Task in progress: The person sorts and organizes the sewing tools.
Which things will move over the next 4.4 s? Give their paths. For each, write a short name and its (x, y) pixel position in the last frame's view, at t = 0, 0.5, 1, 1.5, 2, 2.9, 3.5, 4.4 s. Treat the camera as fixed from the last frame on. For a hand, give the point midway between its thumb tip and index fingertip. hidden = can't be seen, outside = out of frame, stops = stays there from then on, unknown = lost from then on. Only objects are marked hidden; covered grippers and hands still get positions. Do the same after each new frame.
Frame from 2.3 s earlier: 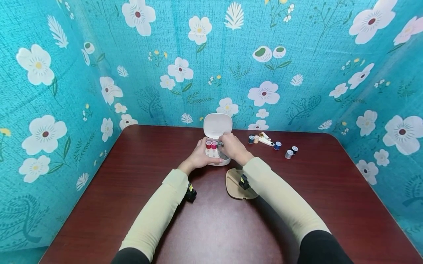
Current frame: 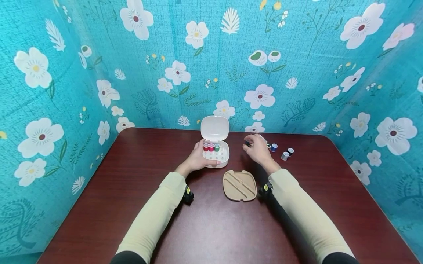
pale yellow thread spool: hidden (253, 141) (253, 141) (254, 143) (252, 146) (242, 148) (234, 146) (229, 143)
right hand: (248, 143) (257, 139) (256, 139) (256, 140) (256, 144) (248, 145) (239, 144) (232, 142)

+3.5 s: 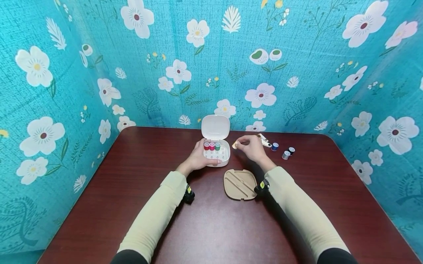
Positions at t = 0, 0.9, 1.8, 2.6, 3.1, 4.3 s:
pale yellow thread spool: (235, 145) (230, 142) (225, 143) (222, 145) stops
right hand: (240, 143) (232, 141) (227, 143) (226, 144) stops

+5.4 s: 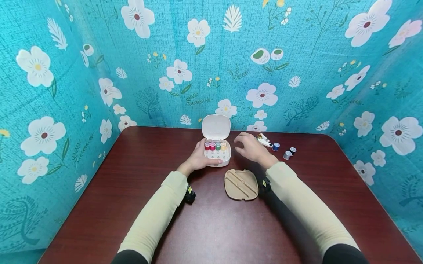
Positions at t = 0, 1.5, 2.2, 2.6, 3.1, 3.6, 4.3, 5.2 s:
dark navy thread spool: hidden (250, 141) (250, 140) (249, 141) (247, 143) (239, 143) (231, 144) (218, 147)
right hand: (238, 145) (251, 140) (253, 138) (253, 138) (253, 139) (245, 139) (237, 140) (222, 143)

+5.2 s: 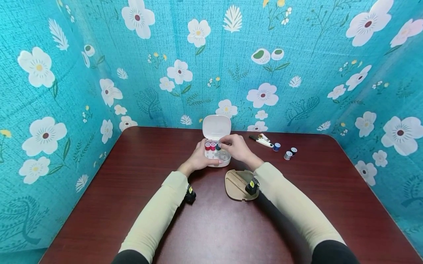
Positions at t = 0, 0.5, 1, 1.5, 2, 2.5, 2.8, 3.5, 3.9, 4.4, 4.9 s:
dark navy thread spool: (219, 147) (214, 149) (210, 151) stops
right hand: (222, 143) (217, 146) (213, 147) (212, 150) (211, 150) (211, 149) (213, 148) (224, 146) (234, 144) (248, 144) (267, 143)

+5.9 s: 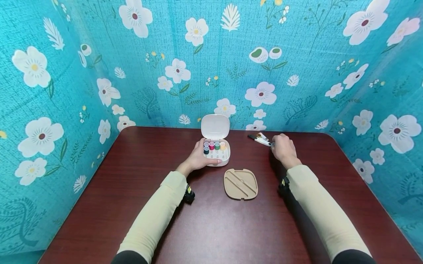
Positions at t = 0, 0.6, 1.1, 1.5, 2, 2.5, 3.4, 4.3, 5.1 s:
royal blue thread spool: (273, 145) (272, 147) (264, 150) (254, 149) (242, 149) (235, 149) (220, 148) (214, 149) (212, 151)
right hand: (277, 144) (276, 144) (271, 145) (260, 145) (248, 146) (240, 146) (225, 144) (217, 146) (214, 148)

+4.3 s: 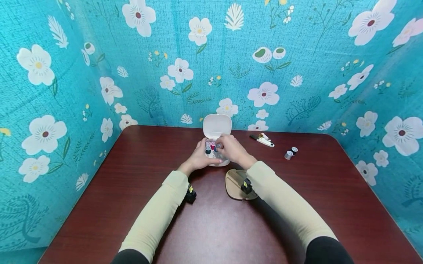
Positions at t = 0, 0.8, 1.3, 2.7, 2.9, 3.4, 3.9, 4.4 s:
right hand: (219, 147) (216, 148) (215, 146) (245, 145) (250, 145) (260, 145) (280, 146) (289, 149)

